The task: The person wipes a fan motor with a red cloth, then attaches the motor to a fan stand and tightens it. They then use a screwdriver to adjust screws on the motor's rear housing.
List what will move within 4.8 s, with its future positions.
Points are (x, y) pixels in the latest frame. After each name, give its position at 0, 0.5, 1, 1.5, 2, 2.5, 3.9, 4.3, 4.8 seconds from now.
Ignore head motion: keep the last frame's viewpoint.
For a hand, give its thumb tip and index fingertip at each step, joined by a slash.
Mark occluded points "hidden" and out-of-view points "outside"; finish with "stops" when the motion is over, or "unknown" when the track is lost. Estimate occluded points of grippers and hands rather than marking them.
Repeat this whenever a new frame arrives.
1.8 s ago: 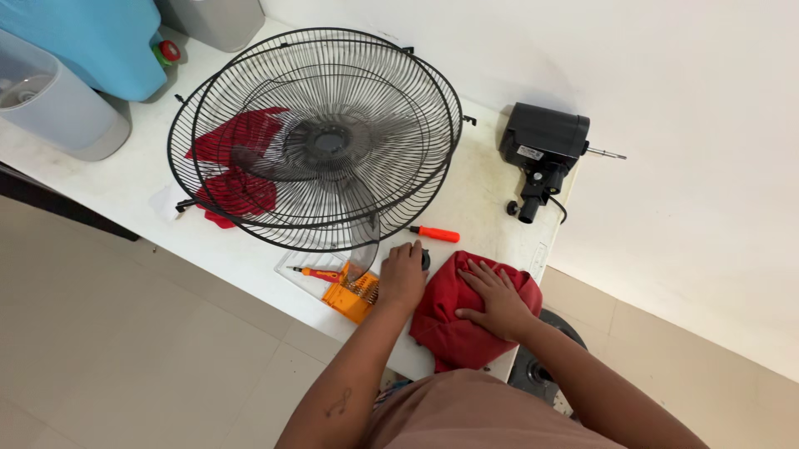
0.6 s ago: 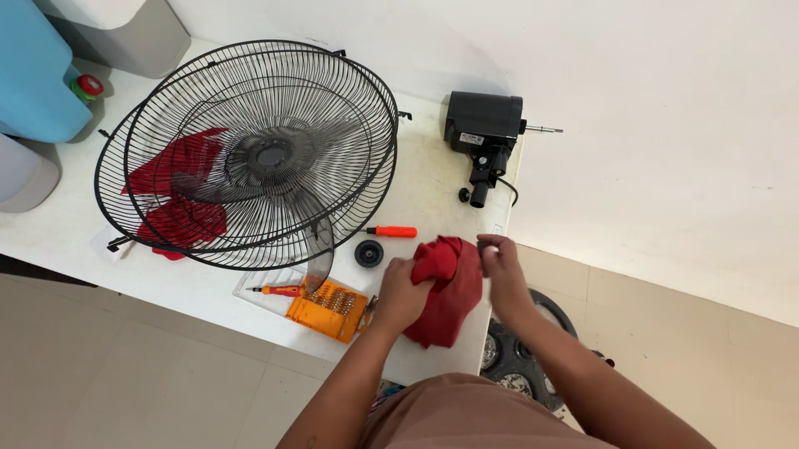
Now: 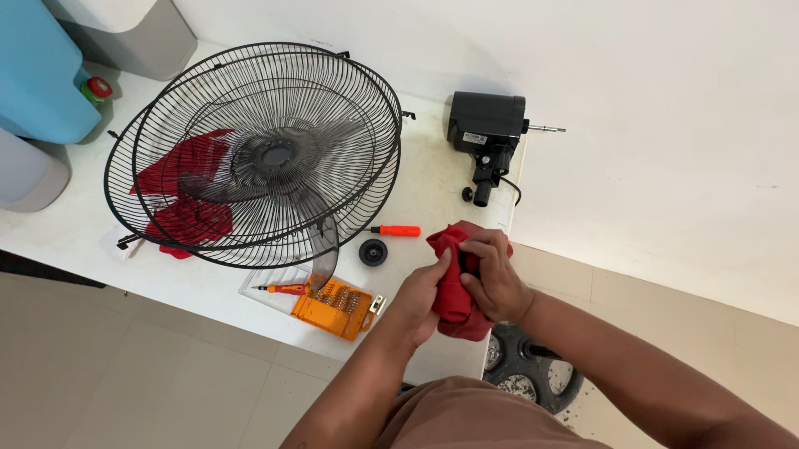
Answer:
red wiping cloth: (459, 281) (462, 244) (448, 218) (460, 271) (447, 254) (434, 289) (382, 326) (385, 324) (387, 321)
black plastic ring nut: (469, 262) (473, 256) (504, 222) (475, 253) (464, 248) (459, 246) (443, 247) stops
round black blade cap: (373, 252) (373, 252) (373, 252) (373, 252) (373, 252) (373, 252) (385, 254) (382, 258) (404, 259)
left hand: (443, 250)/(470, 257) (445, 238)/(464, 243) (475, 251)/(474, 246) (453, 246)/(470, 244) (456, 248)/(460, 242) (404, 267)/(404, 264) (336, 309)/(355, 308) (343, 306)/(360, 306) (345, 302)/(362, 298)
right hand: (462, 273)/(464, 243) (452, 272)/(459, 236) (490, 223)/(458, 214) (462, 276)/(465, 230) (473, 242)/(467, 219) (447, 245)/(459, 227) (402, 278)/(385, 261) (417, 277)/(409, 266) (416, 273)/(401, 259)

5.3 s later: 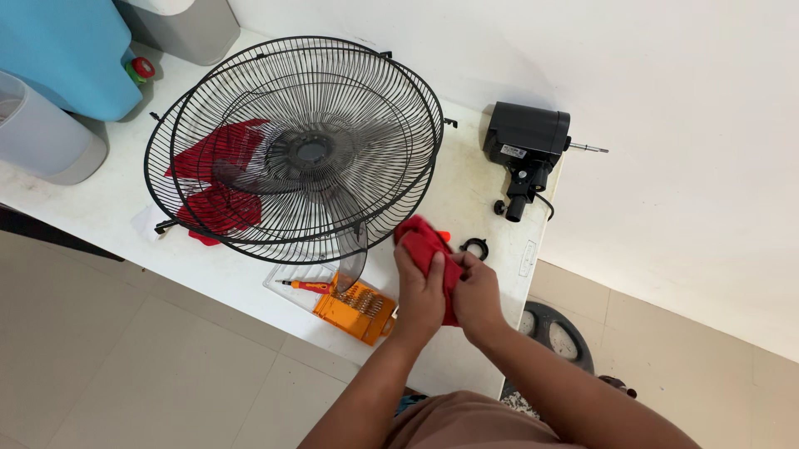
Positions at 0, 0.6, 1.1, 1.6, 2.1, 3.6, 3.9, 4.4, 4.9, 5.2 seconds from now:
red wiping cloth: (428, 256) (446, 279) (457, 317) (447, 297) (437, 325) (432, 314) (429, 307) (415, 293) (397, 197) (397, 197)
round black blade cap: (459, 262) (451, 284) (464, 272) (454, 270) (443, 268) (454, 255) (472, 226) stops
dark plastic chair: hidden hidden hidden hidden hidden hidden hidden (390, 409) outside outside
left hand: (437, 255)/(418, 235) (421, 248)/(431, 254) (450, 266)/(464, 258) (451, 284)/(453, 266) (437, 279)/(441, 276) (426, 303)/(423, 270) (409, 286)/(405, 277) (381, 393)/(364, 376) (368, 375)/(344, 366) (370, 405)/(323, 399)
right hand: (449, 273)/(442, 265) (456, 295)/(452, 286) (481, 266)/(477, 251) (463, 248)/(451, 259) (443, 276)/(443, 260) (449, 280)/(458, 256) (428, 312)/(423, 281) (420, 313)/(415, 277) (395, 344)/(380, 317) (380, 371)/(365, 347)

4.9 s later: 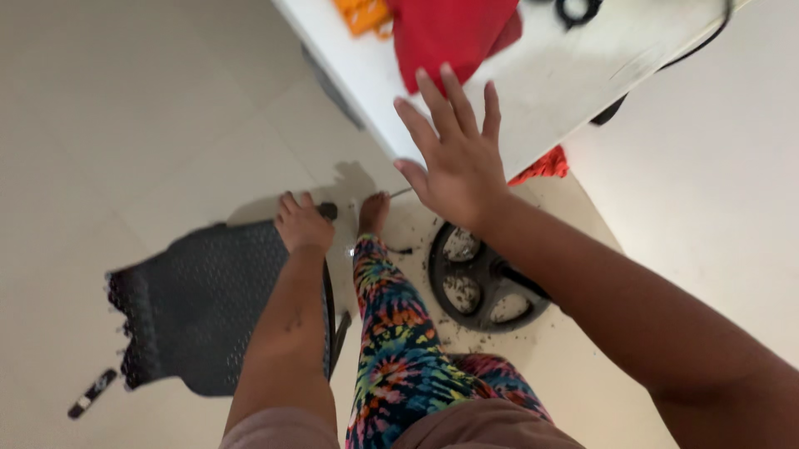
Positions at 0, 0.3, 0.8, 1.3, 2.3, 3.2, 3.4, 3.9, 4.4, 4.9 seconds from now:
black fan motor: outside outside outside outside outside outside outside outside (698, 316) (702, 337)
dark plastic chair: (218, 309) (205, 327) (237, 374) (368, 287) hidden hidden hidden hidden hidden hidden
left hand: (326, 220)/(303, 196) (314, 251)/(260, 218) (324, 309)/(272, 261) (376, 288)/(354, 274) (720, 85)/(715, 69) (676, 51)/(646, 42) (673, 48)/(640, 40) (761, 119)/(750, 69) (684, 275)/(694, 260) (687, 297)/(701, 273)
right hand: (399, 163)/(401, 106) (361, 186)/(360, 132) (376, 214)/(384, 161) (504, 138)/(529, 98) outside outside/(759, 12) outside/(772, 75) (687, 260)/(672, 266) (592, 330)/(614, 336) (605, 345)/(629, 350)

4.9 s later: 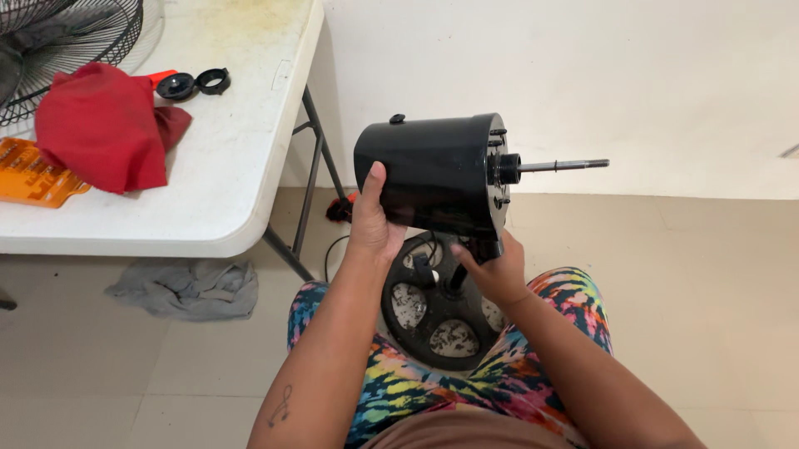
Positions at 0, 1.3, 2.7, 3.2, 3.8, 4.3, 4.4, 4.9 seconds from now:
black fan motor: (432, 173) (511, 146) (474, 147) (472, 149) (475, 148) (463, 141) (465, 145) (464, 133)
left hand: (376, 165)/(400, 150) (470, 146)/(469, 105) (455, 134)/(462, 116) (423, 185)/(426, 195) (464, 230)/(460, 216) (503, 242)/(489, 221) (505, 243)/(490, 226) (497, 220)/(472, 214)
right hand: (454, 246)/(470, 231) (493, 216)/(499, 213) (466, 139)/(500, 72) (457, 146)/(493, 103) (464, 151)/(496, 109) (464, 180)/(487, 114) (469, 187)/(486, 123) (497, 170)/(478, 112)

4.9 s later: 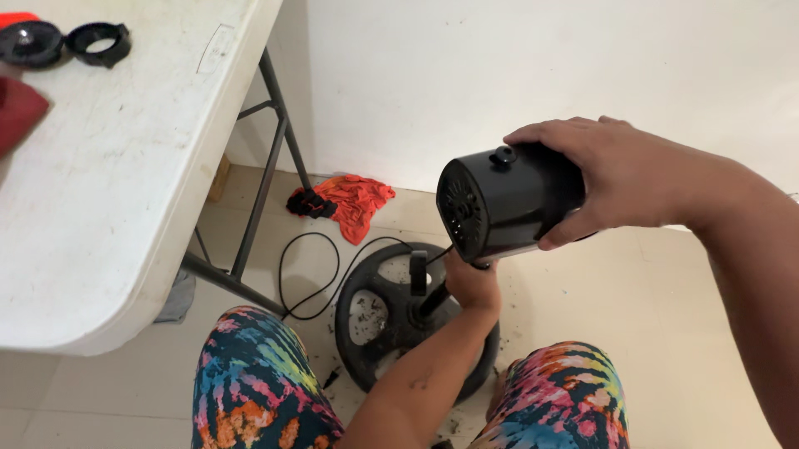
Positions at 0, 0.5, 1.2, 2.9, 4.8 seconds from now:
black fan motor: (509, 202) (516, 216) (522, 196) (521, 202) (514, 181)
left hand: (497, 258)/(467, 245) (492, 275)/(466, 233) (496, 251)/(474, 211) (474, 220)/(466, 226) (474, 199)/(466, 213)
right hand: (541, 249)/(516, 145) (537, 263)/(511, 156) (532, 255)/(553, 139) (526, 249)/(547, 156) (520, 191)/(548, 152)

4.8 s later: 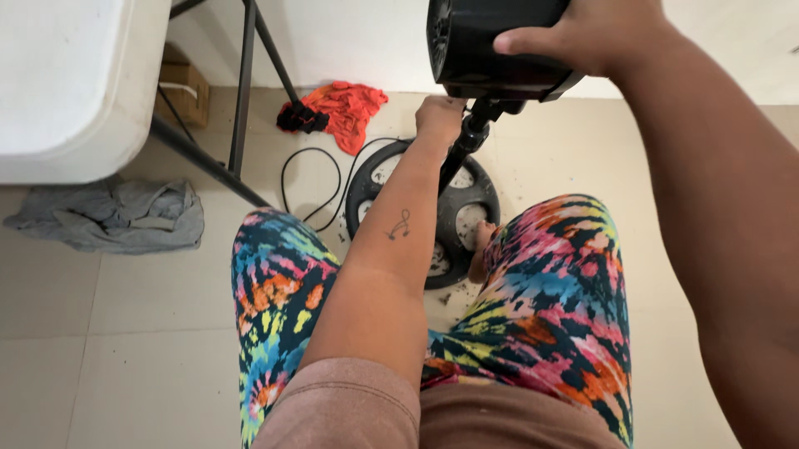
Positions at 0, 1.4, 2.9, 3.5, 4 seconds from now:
black fan motor: (502, 44) outside outside stops
left hand: (467, 93)/(461, 112) (465, 46)/(469, 38) (473, 30)/(464, 63) (465, 26)/(461, 62) (464, 41)/(463, 65)
right hand: (508, 51)/(538, 4) outside outside unknown

